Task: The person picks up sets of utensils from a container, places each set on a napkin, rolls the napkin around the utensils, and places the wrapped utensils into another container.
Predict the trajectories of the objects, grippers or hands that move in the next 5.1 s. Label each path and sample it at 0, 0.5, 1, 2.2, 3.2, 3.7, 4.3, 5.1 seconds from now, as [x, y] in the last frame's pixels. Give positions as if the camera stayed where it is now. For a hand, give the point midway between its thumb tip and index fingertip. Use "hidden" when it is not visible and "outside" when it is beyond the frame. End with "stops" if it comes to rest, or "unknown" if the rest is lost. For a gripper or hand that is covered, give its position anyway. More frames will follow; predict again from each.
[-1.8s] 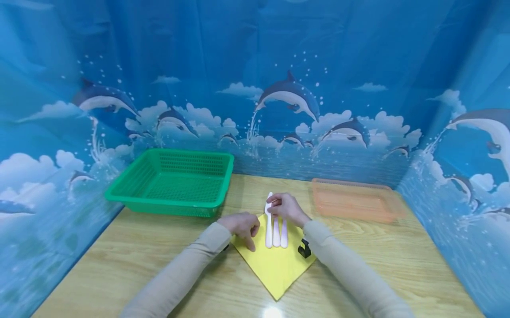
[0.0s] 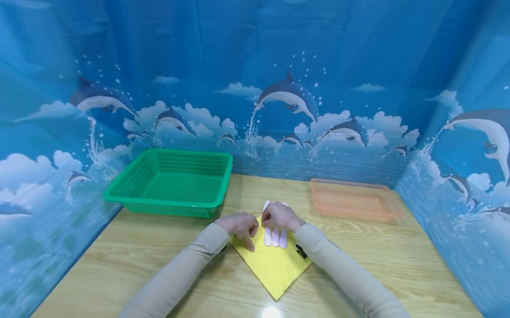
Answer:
yellow napkin: [276, 254] [276, 254] [276, 254] [276, 254] [278, 252] [276, 239] [277, 231] [276, 231]
white plastic knife: [268, 228] [268, 227] [273, 215] stops
white plastic spoon: [284, 236] [284, 236] [284, 228] [290, 213] stops
left hand: [251, 244] [250, 244] [250, 245] [255, 267] [255, 257] [257, 238] [263, 229] [261, 224]
right hand: [262, 225] [263, 223] [273, 214] [287, 229] [285, 245] [292, 243] [288, 232] [289, 227]

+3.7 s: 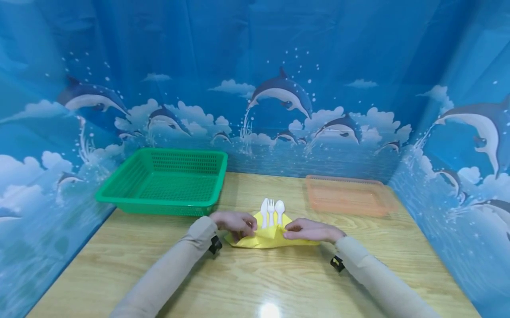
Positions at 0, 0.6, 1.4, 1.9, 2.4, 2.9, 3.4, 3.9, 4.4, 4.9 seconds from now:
yellow napkin: [272, 236] [273, 228] [271, 228] [272, 228] [272, 228] [276, 230] [279, 230] stops
left hand: [253, 236] [259, 227] [256, 222] [257, 221] [258, 222] [271, 228] [282, 230] stops
right hand: [288, 239] [284, 229] [285, 224] [285, 223] [284, 222] [283, 224] [286, 225] [297, 232] [294, 234] [298, 238]

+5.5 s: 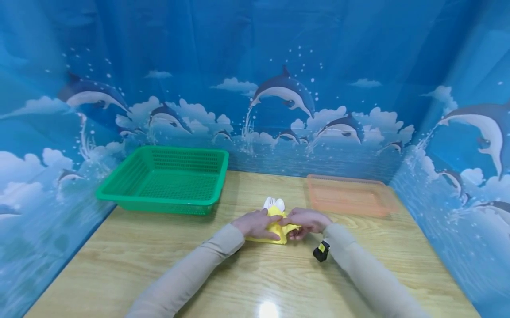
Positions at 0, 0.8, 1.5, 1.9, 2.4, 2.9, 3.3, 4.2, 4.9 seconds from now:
yellow napkin: [276, 227] [271, 225] [273, 228] [273, 229] [271, 229] [269, 231] [265, 230] [261, 231] [262, 228]
left hand: [282, 229] [267, 230] [262, 235] [260, 234] [259, 233] [257, 233] [253, 234] stops
right hand: [280, 230] [273, 232] [272, 217] [270, 221] [266, 222] [265, 223] [264, 224] [259, 231] [259, 233]

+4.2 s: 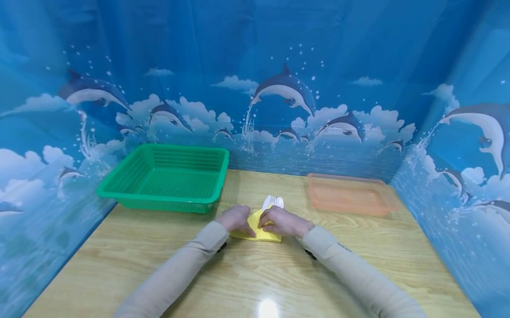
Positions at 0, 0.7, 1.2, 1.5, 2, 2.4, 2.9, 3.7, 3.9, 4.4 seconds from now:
yellow napkin: [261, 229] [262, 226] [264, 226] [265, 226] [266, 225] [269, 227] [275, 226] [272, 224] [273, 223] [272, 217]
white plastic knife: [267, 201] [267, 201] [267, 201] [267, 201] [267, 201] [267, 201] [267, 201] [266, 202] [268, 201] [268, 189]
white plastic fork: [273, 201] [273, 201] [273, 201] [273, 201] [273, 201] [273, 201] [273, 201] [272, 200] [272, 200] [273, 189]
left hand: [250, 230] [253, 230] [256, 229] [259, 230] [265, 229] [271, 222] [270, 222] [265, 223] [270, 226] [273, 216]
right hand: [259, 230] [259, 231] [260, 231] [262, 231] [265, 226] [266, 222] [276, 210] [280, 234] [280, 236] [280, 231]

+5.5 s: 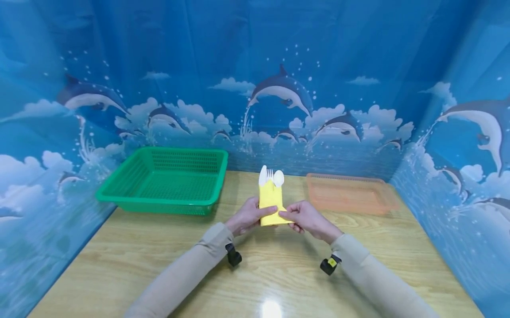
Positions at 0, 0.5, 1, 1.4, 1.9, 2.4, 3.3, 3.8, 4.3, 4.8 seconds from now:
white plastic knife: [263, 176] [266, 178] [260, 174] [262, 176] [257, 175] [255, 173] [261, 166] [259, 165] [265, 167] [268, 169]
white plastic fork: [270, 175] [273, 178] [267, 173] [268, 176] [264, 173] [261, 170] [267, 165] [265, 163] [271, 166] [275, 168]
white plastic spoon: [279, 178] [282, 182] [276, 176] [277, 177] [272, 175] [270, 172] [275, 166] [274, 165] [279, 168] [281, 171]
left hand: [277, 207] [279, 212] [277, 203] [278, 204] [277, 199] [276, 194] [279, 202] [278, 200] [282, 205] [284, 208]
right hand: [281, 219] [282, 223] [282, 213] [282, 214] [283, 207] [283, 204] [278, 207] [279, 190] [281, 184] [284, 180]

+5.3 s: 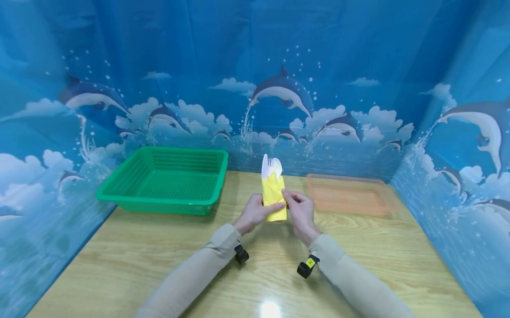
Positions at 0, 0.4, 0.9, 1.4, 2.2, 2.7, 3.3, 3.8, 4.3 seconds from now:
yellow napkin: [274, 198] [272, 196] [271, 195] [271, 193] [271, 193] [271, 190] [245, 182] [211, 172] [202, 177]
white plastic knife: [265, 166] [262, 165] [260, 165] [258, 164] [260, 163] [261, 161] [242, 149] [209, 142] [204, 153]
white plastic fork: [270, 164] [267, 163] [265, 163] [262, 161] [264, 162] [266, 158] [248, 149] [214, 143] [206, 155]
white plastic spoon: [277, 167] [273, 165] [270, 165] [267, 163] [271, 164] [274, 161] [255, 154] [219, 149] [209, 161]
left hand: [283, 203] [281, 201] [281, 199] [280, 197] [279, 196] [279, 194] [250, 183] [215, 175] [201, 181]
right hand: [282, 191] [281, 194] [282, 197] [282, 200] [282, 203] [286, 201] [294, 198] [300, 192] [296, 193]

